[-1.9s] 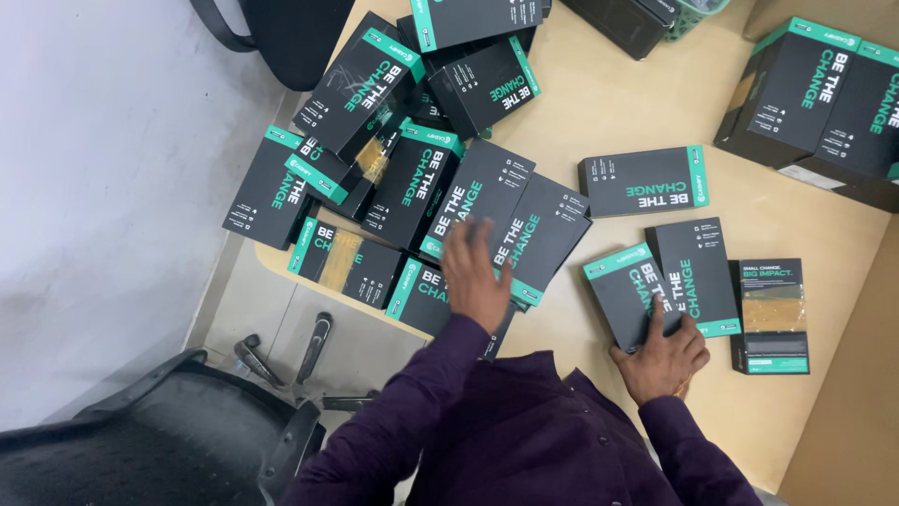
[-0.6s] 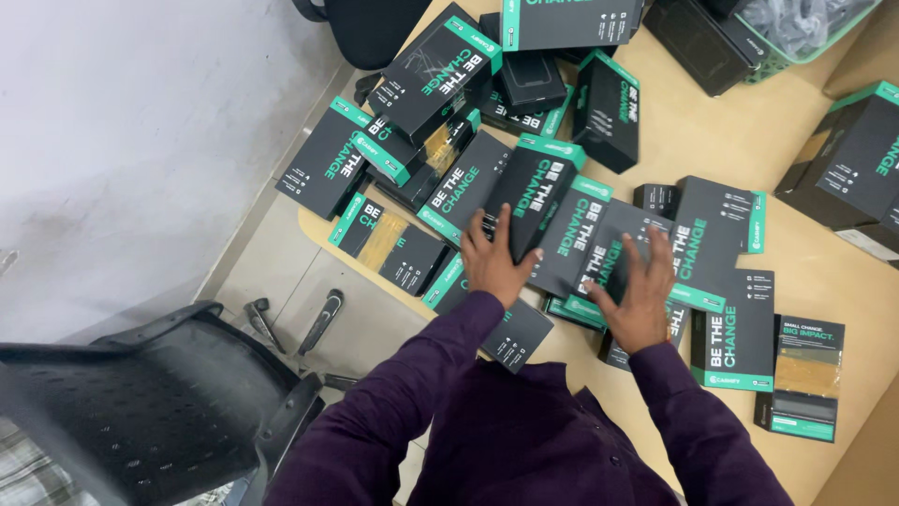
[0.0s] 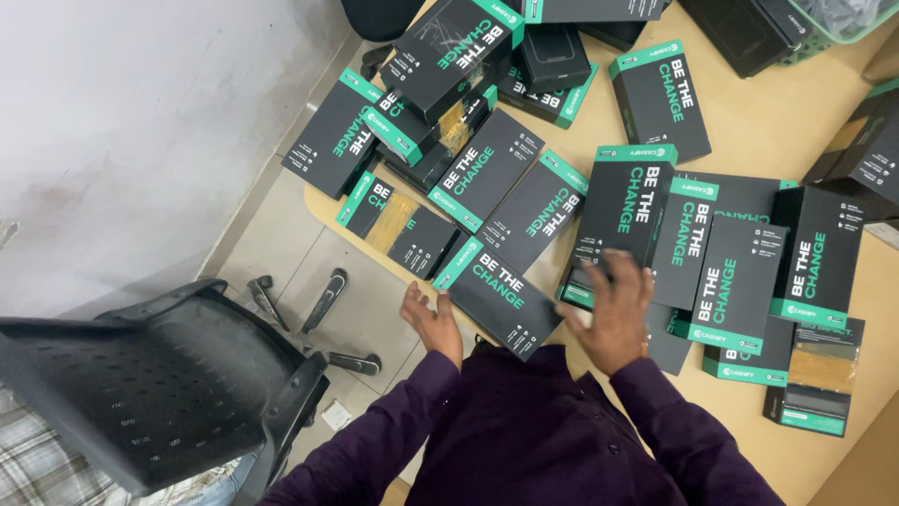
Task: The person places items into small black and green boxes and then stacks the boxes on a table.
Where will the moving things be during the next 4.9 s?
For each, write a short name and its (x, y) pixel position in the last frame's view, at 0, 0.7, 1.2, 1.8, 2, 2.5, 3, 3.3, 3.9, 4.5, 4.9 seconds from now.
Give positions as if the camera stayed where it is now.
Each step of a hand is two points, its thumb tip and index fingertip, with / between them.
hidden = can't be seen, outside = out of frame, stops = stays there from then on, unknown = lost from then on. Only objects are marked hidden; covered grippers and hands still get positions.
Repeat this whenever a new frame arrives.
black and green box lid: (499, 298) (581, 300) (620, 364) (660, 394) (670, 392) (697, 391) (801, 414) (800, 419) (840, 398) (898, 387) outside
black box base: hidden (508, 271) (515, 275) (555, 333) (563, 335) (595, 355) (739, 327) (717, 346) (674, 355) hidden hidden
left hand: (449, 289)/(420, 278) (512, 308)/(486, 290) (511, 307)/(532, 255) (501, 298)/(554, 280) (500, 305)/(547, 290) (529, 349)/(592, 301) (617, 369)/(692, 280) (648, 329)/(670, 218) (700, 294)/(732, 297) (746, 307)/(784, 331) (794, 337)/(781, 310)
right hand: (559, 311)/(589, 264) (592, 348)/(601, 281) (644, 406)/(630, 355) (671, 439)/(661, 393) (676, 436)/(666, 385) (699, 434)/(691, 384) (770, 472)/(735, 416) (777, 483)/(759, 414) (746, 461)/(794, 378) (725, 414)/(831, 364) (693, 399)/(827, 356)

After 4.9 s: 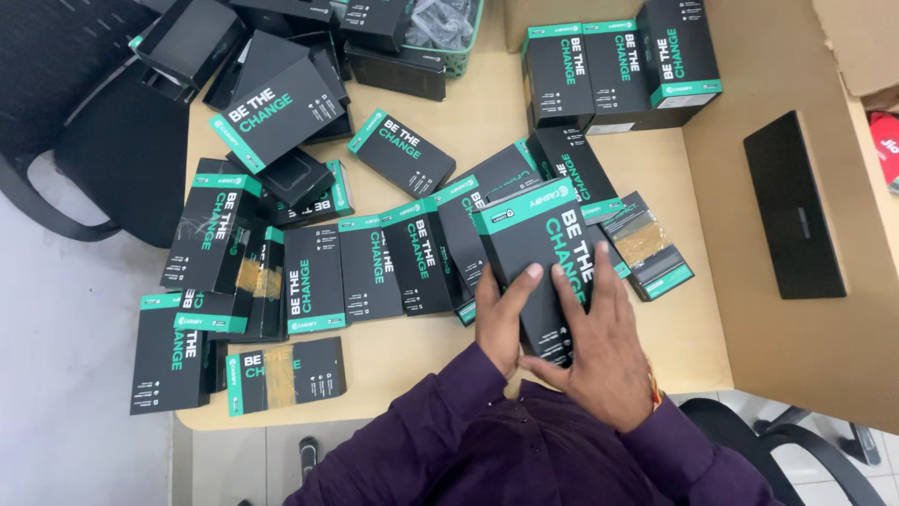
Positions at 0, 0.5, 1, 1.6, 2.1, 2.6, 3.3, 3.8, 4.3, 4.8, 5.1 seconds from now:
black and green box lid: (541, 270) (620, 155) (620, 47) stops
taped black and green box lid: (285, 375) (285, 375) (285, 375) (285, 375) (285, 375) (280, 367) (366, 352) (403, 323) (444, 329) (424, 334) (426, 335)
black box base with labels: hidden hidden hidden hidden hidden hidden hidden (387, 364) (380, 349) (386, 331) (360, 338)
black and green box: (417, 256) (417, 256) (417, 256) (412, 260) (428, 283) (408, 350) (532, 351) stops
left hand: (537, 268)/(530, 246) (587, 252)/(585, 242) (514, 316)/(503, 304) (435, 293)/(387, 315) (459, 350)/(430, 335) (266, 379)/(219, 396) (328, 366)/(322, 356) (363, 366)/(347, 361) (353, 366)/(327, 340) (426, 366)/(393, 343) (382, 364)/(369, 349)
right hand: (523, 362)/(558, 268) (618, 218)/(605, 185) (618, 110)/(606, 72) (441, 301)/(445, 261) (414, 343)/(446, 269) (445, 392)/(403, 343) (361, 402)/(322, 354) (387, 354)/(404, 280) (435, 353)/(445, 285) (424, 362)/(425, 298) (417, 360)/(421, 288)

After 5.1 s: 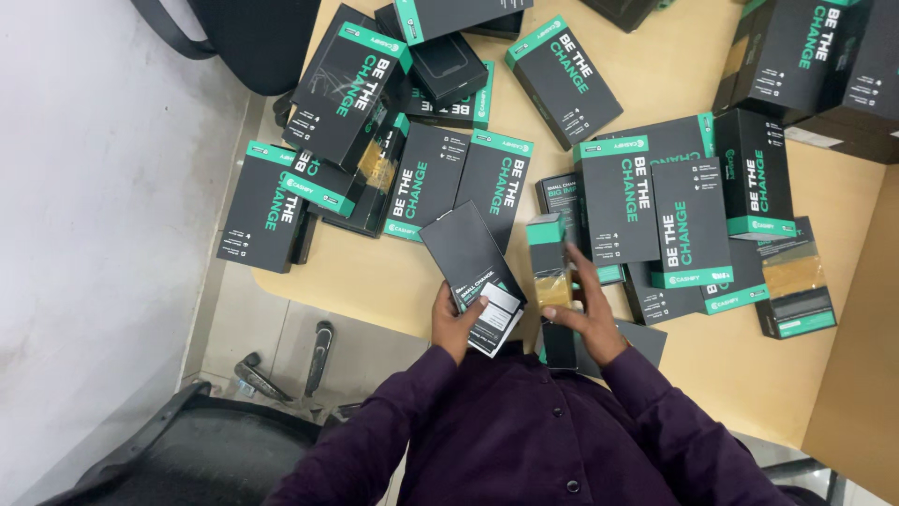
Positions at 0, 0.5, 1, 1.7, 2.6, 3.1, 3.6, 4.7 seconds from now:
taped black and green box lid: (552, 291) (544, 287) (553, 273) (565, 267) (560, 270) (572, 285) (856, 246) (833, 212)
black box base with labels: (472, 267) (496, 258) (513, 263) (525, 265) hidden hidden hidden hidden
taped black and green box: (794, 280) (794, 280) (794, 280) (794, 280) (794, 280) (794, 280) hidden (859, 282)
left hand: (487, 300)/(476, 281) (507, 304)/(510, 273) (523, 294)/(530, 282) (530, 310)/(534, 263) (526, 277)/(555, 256) (548, 288)/(549, 262) (752, 310)/(738, 274) (848, 306)/(863, 271)
right hand: (545, 312)/(566, 244) (538, 304)/(562, 233) (538, 286)/(583, 224) (564, 278)/(590, 224) (544, 294)/(589, 226) (580, 317)/(621, 262) (854, 297)/(883, 275) (851, 246)/(866, 236)

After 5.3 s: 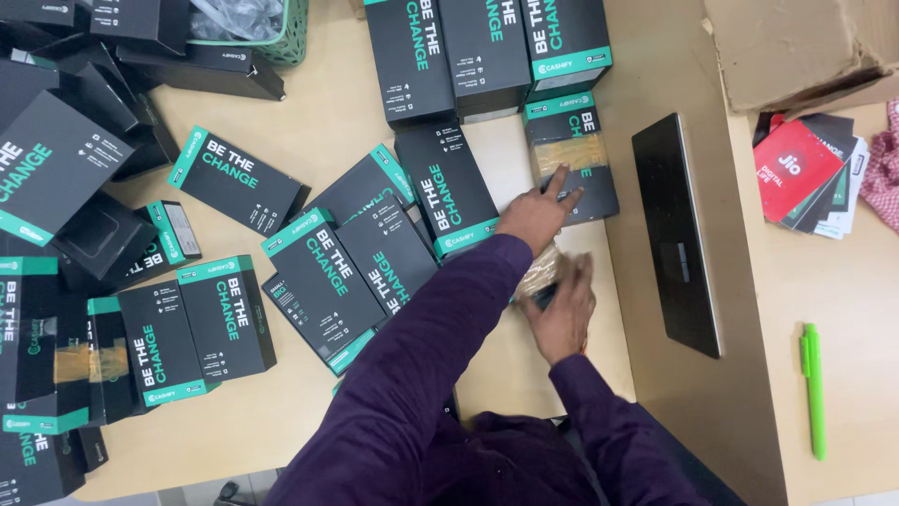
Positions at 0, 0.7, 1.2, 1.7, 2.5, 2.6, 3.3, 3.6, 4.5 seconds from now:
taped black and green box lid: (570, 157) (548, 161) stops
black and green box lid: (226, 319) (226, 319) (246, 327) (263, 323) (232, 371) (224, 378) (204, 399) stops
black and green box lid: (49, 169) (49, 169) (49, 169) (49, 169) (49, 169) (49, 169) (49, 169) (122, 195) (131, 343)
black box base with insert: (101, 239) (101, 239) (101, 239) (101, 239) (101, 239) (101, 239) (103, 313) (120, 363) (51, 375)
taped black and green box: (541, 277) (528, 295) (497, 304) stops
left hand: (552, 217)/(578, 188) (392, 326)/(387, 300) (255, 399)/(213, 375) (277, 391)/(253, 364) (157, 357)/(149, 342) (122, 303)/(106, 295) (120, 354)/(141, 344) (126, 413)/(145, 384) (63, 431)/(92, 356)
right hand: (525, 292)/(575, 252) (509, 330)/(540, 289) (262, 410)/(241, 378) (239, 402)/(231, 349) (219, 443)/(197, 383) (211, 444)/(187, 385) (202, 413)/(178, 381) (163, 244)/(80, 196) (78, 389)/(116, 306)

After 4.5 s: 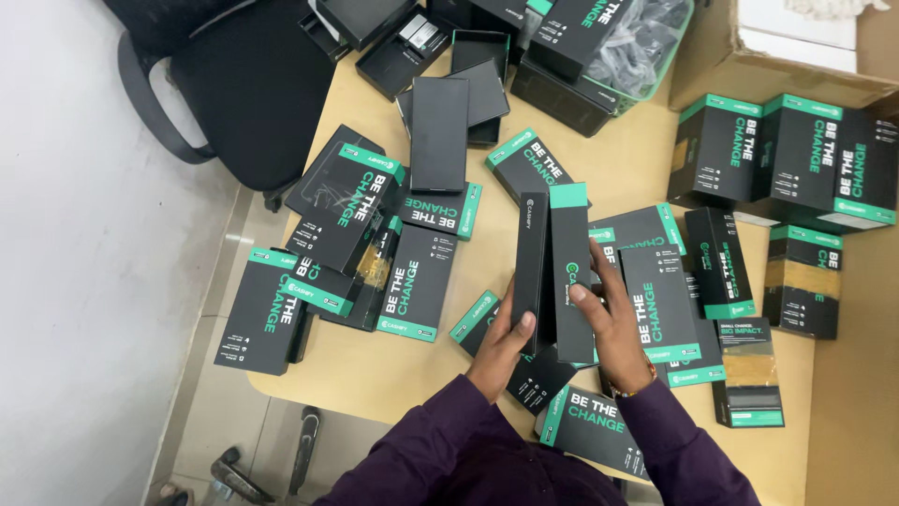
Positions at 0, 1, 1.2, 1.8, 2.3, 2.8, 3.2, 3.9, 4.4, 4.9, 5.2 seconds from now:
black and green box lid: (506, 351) (506, 351) (506, 351) (506, 351) (506, 351) (506, 351) (523, 355) (490, 344) (504, 355) (498, 344) (505, 329)
black and green box lid: (572, 274) (610, 351) (627, 357) (678, 329) (736, 182) (765, 133) (750, 133) stops
black box base: (438, 135) (438, 135) (438, 135) (438, 135) (438, 135) (438, 135) (438, 135) (438, 135) (438, 135) (426, 118) (429, 111)
left hand: (534, 317)/(527, 270) (565, 355)/(594, 330) (576, 366)/(604, 330) (654, 310)/(647, 295) (701, 247)/(691, 207) (697, 270)/(692, 237) (535, 332)/(476, 306) (523, 345)/(447, 327) (470, 331)/(455, 321) (468, 169)/(425, 127) (466, 135)/(399, 90)
right hand: (575, 290)/(590, 243) (604, 391)/(660, 316) (599, 392)/(677, 326) (648, 419)/(662, 356) (734, 241)/(727, 205) (745, 192)/(753, 159) (644, 256)/(661, 221) (500, 393)/(531, 338) (490, 400)/(522, 332) (491, 392)/(521, 310) (501, 377)/(520, 300)

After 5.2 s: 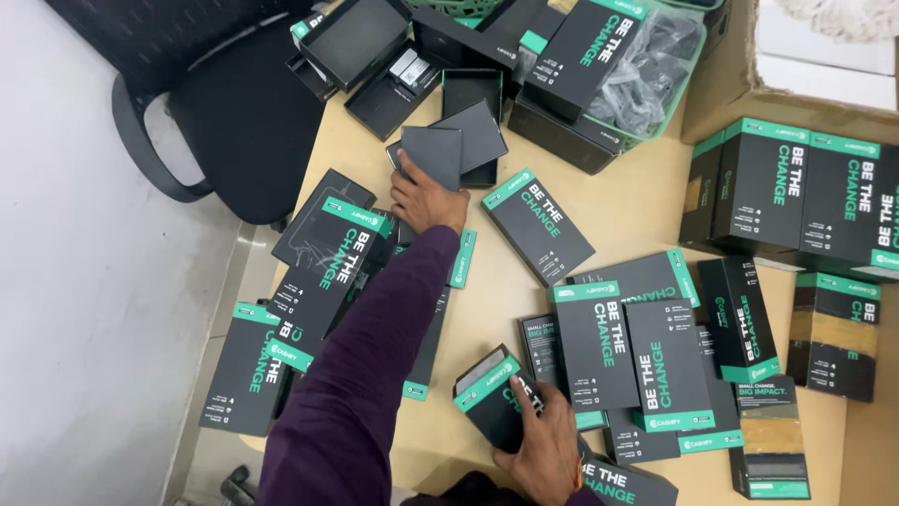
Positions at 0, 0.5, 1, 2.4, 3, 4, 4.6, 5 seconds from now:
black and green box lid: (501, 401) (499, 415) (571, 377) (581, 386) (744, 437) (843, 344) stops
black box base: (430, 166) (480, 275) (457, 329) hidden hidden hidden hidden hidden
black insert tray: hidden (496, 398) (496, 398) (496, 398) (496, 398) (496, 398) (484, 395) (478, 386)
black and green box: (737, 318) (737, 318) (737, 318) (737, 318) (737, 318) (748, 322) (725, 392) (737, 420)
left hand: (468, 190)/(399, 150) (496, 320)/(436, 250) (437, 331)/(475, 316) (568, 399)/(579, 368) (751, 453)/(738, 427) (711, 415)/(747, 389) (522, 449)/(502, 419) (480, 423)/(446, 399)
right hand: (496, 453)/(518, 373) (493, 475)/(518, 380) (577, 400)/(592, 318) (571, 447)/(607, 388) outside/(769, 476) (739, 366)/(780, 329) (689, 439)/(745, 395) (685, 458)/(749, 426)

